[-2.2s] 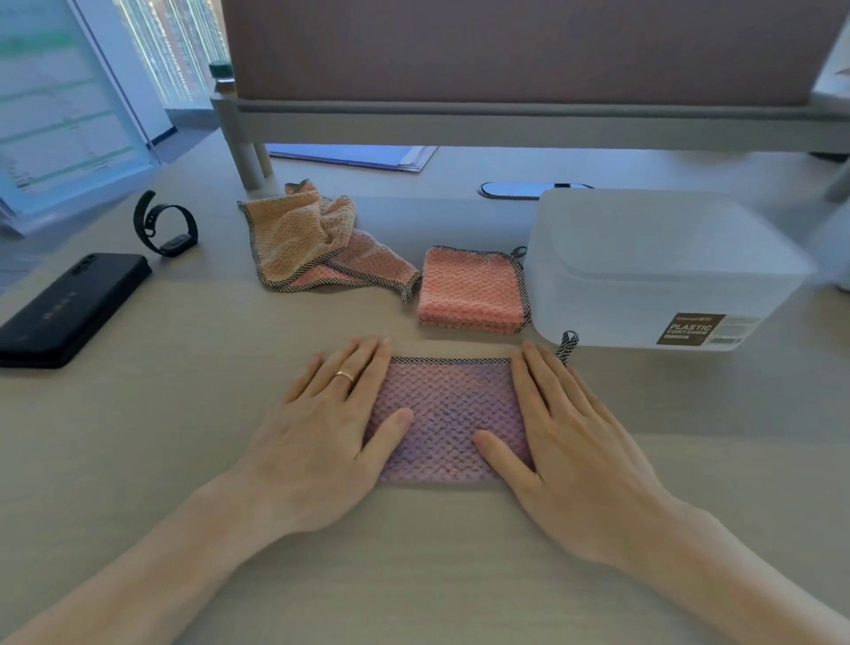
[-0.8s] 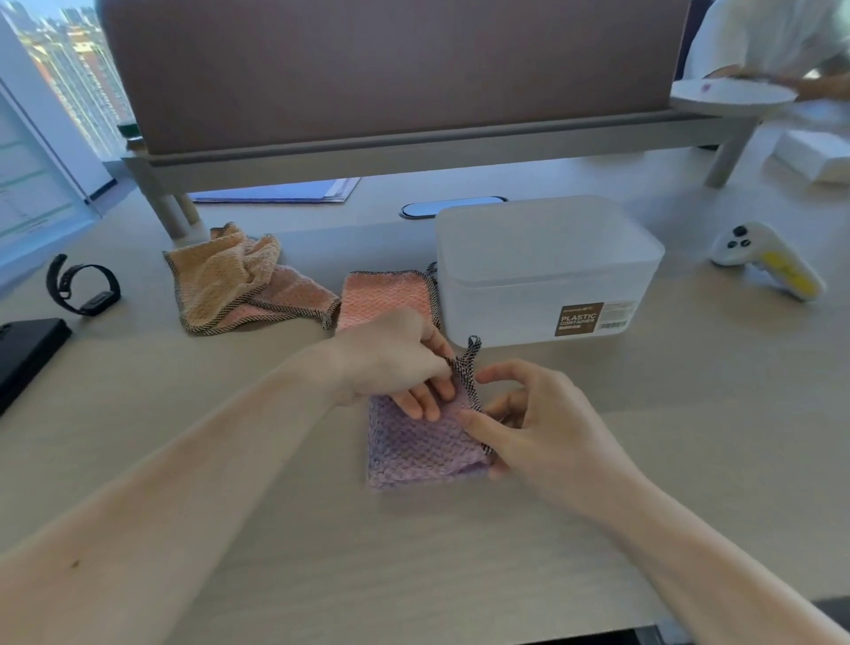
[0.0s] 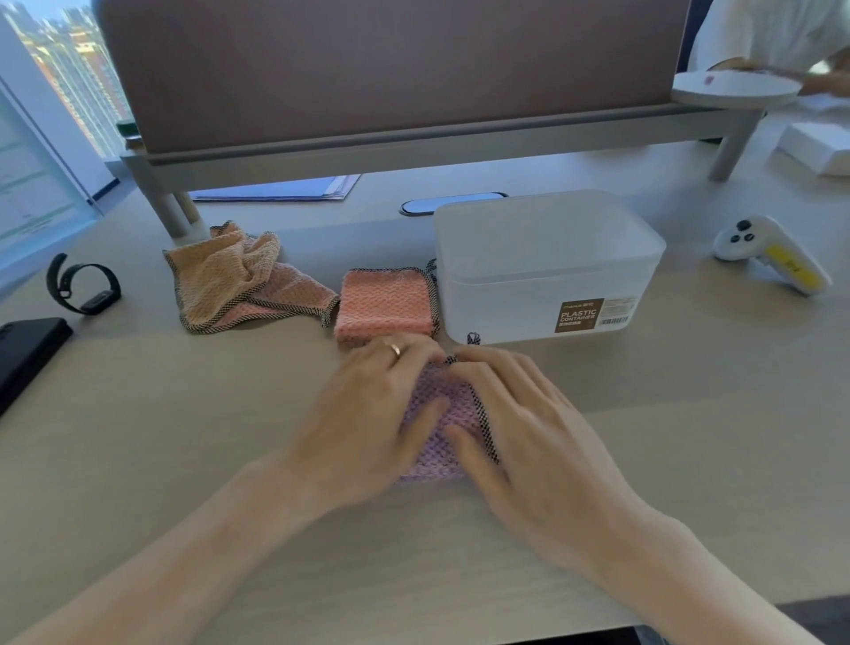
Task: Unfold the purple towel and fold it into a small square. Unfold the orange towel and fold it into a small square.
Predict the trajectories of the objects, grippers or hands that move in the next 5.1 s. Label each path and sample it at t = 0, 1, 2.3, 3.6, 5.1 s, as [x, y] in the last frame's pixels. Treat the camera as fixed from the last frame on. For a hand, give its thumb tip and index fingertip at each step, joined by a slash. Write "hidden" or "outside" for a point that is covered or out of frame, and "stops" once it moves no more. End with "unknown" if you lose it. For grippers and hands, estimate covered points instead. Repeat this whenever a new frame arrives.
purple towel: [438, 423] [405, 430] [327, 238] [316, 262] [338, 297]
orange towel: [220, 275] [220, 275] [220, 275] [220, 275] [187, 142]
left hand: [443, 395]/[448, 352] [412, 396]/[380, 357] [367, 276]/[370, 238] [365, 275]/[358, 247] [158, 39]/[176, 48]
right hand: [453, 426]/[446, 374] [433, 414]/[447, 341] [384, 291]/[377, 267] [378, 298]/[388, 249] [199, 213]/[237, 123]

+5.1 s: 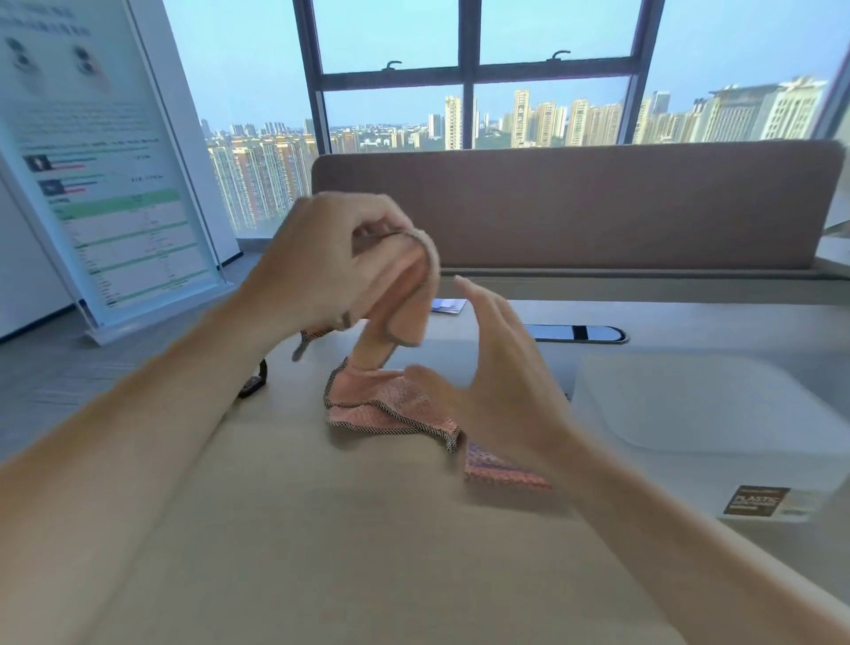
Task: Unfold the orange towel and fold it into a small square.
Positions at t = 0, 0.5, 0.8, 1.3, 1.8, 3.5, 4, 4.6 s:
orange towel: [396, 295] [470, 489] [483, 410] [462, 545] outside outside hidden hidden
left hand: [414, 234]/[421, 238] [405, 330]/[409, 329] [375, 235]/[379, 229] [662, 644]/outside outside/[454, 632] outside/[462, 509] unknown
right hand: [407, 363]/[444, 288] [572, 380]/[567, 398] [612, 383]/[609, 385] [733, 449]/[684, 424] [573, 609]/[558, 558] outside/[520, 521] unknown

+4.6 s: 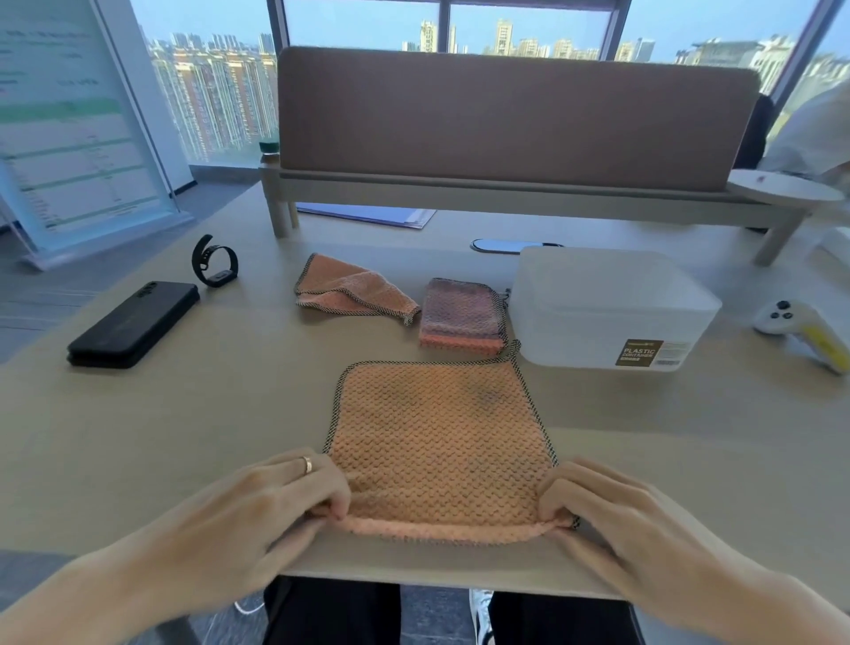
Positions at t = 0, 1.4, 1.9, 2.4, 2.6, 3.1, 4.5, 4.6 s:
orange towel: hidden [435, 399] [437, 395] [439, 398] [432, 398] [443, 399] [502, 403] [503, 402]

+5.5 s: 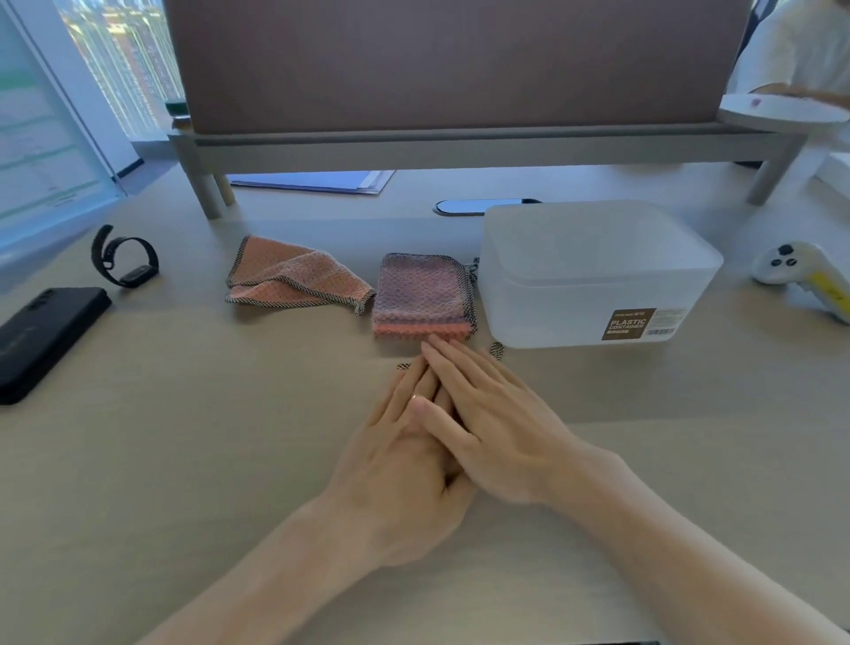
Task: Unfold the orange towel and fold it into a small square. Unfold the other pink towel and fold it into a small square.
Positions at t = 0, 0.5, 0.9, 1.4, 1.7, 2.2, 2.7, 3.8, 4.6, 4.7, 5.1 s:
orange towel: [449, 432] [432, 418] [450, 420] [456, 419] [467, 419] [469, 412] [412, 254] [402, 255] [395, 266] [400, 269] [401, 273]
left hand: [486, 451]/[473, 354] [431, 402]/[415, 327] [417, 369]/[388, 368] [454, 389]/[425, 322] [451, 406]/[443, 348] [454, 418]/[472, 360] [366, 303]/[399, 227] [400, 285]/[404, 237] [406, 268]/[399, 230] [408, 279]/[402, 246] [311, 287]/[322, 252]
right hand: [416, 400]/[424, 336] [446, 411]/[459, 343] [486, 417]/[493, 339] [473, 444]/[476, 363] [477, 443]/[477, 362] [480, 445]/[481, 361] [445, 341]/[494, 244] [459, 277]/[454, 264] [443, 295]/[429, 246] [440, 307]/[431, 252] [429, 311]/[434, 256]

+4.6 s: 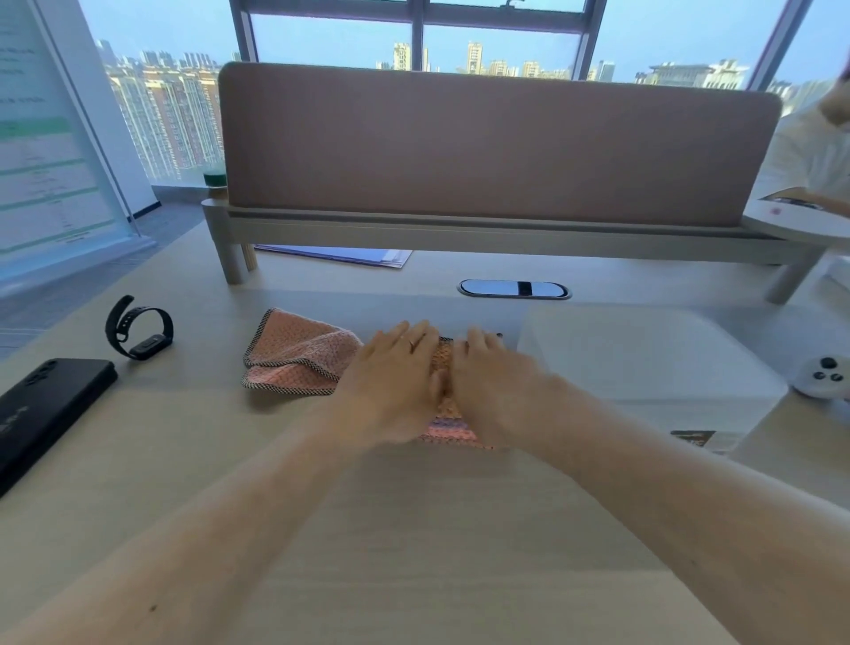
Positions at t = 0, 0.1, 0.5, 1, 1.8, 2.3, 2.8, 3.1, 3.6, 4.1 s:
orange towel: [445, 379] [448, 380] [455, 394] stops
pink towel: [297, 355] [297, 355] [328, 355] [321, 452] [421, 569] [459, 523] [607, 513] [622, 552] [466, 636] [434, 610]
left hand: [443, 365]/[435, 321] [443, 376]/[435, 336] [339, 378]/[352, 339] [311, 460]/[295, 476] [447, 634]/[386, 637] [340, 510]/[329, 505] outside/[574, 622] outside [315, 433]/[322, 461] [330, 464]/[326, 451]
right hand: [482, 398]/[466, 341] [476, 408]/[467, 347] [468, 417]/[472, 354] [366, 460]/[358, 425] [496, 507]/[482, 513] [652, 448]/[626, 457] outside/[843, 479] outside [779, 435]/[753, 442] [573, 473]/[567, 451]

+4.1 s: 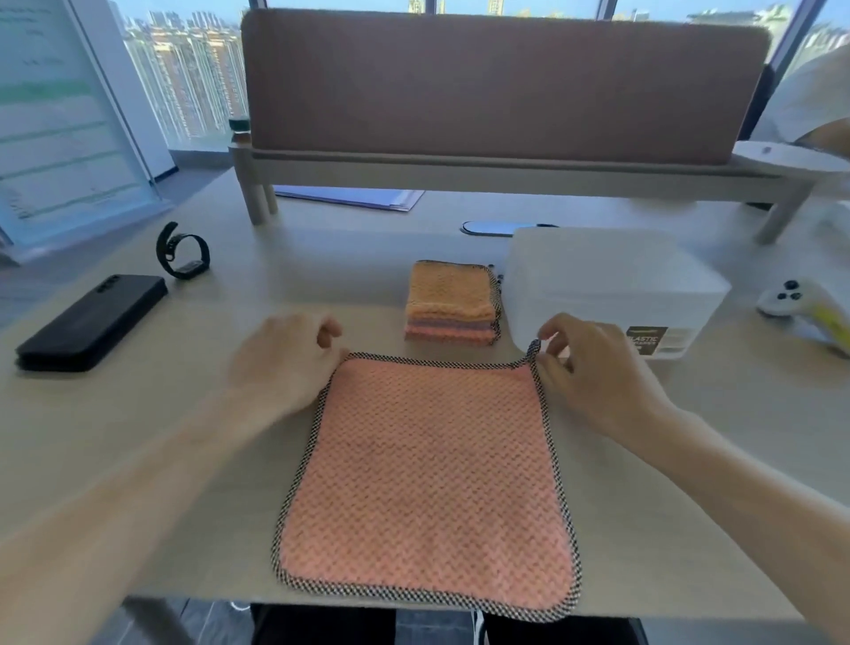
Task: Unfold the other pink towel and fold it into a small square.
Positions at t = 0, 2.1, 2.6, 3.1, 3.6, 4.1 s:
pink towel: [429, 472] [426, 433] [432, 452] [424, 440] [433, 419] [432, 416]
left hand: [345, 346]/[341, 338] [318, 513]/[338, 496] unknown
right hand: [541, 355]/[538, 339] [517, 562]/[480, 555] [553, 525]/[537, 526] [548, 435]/[542, 454] [507, 374]/[516, 377] [513, 374]/[520, 376]

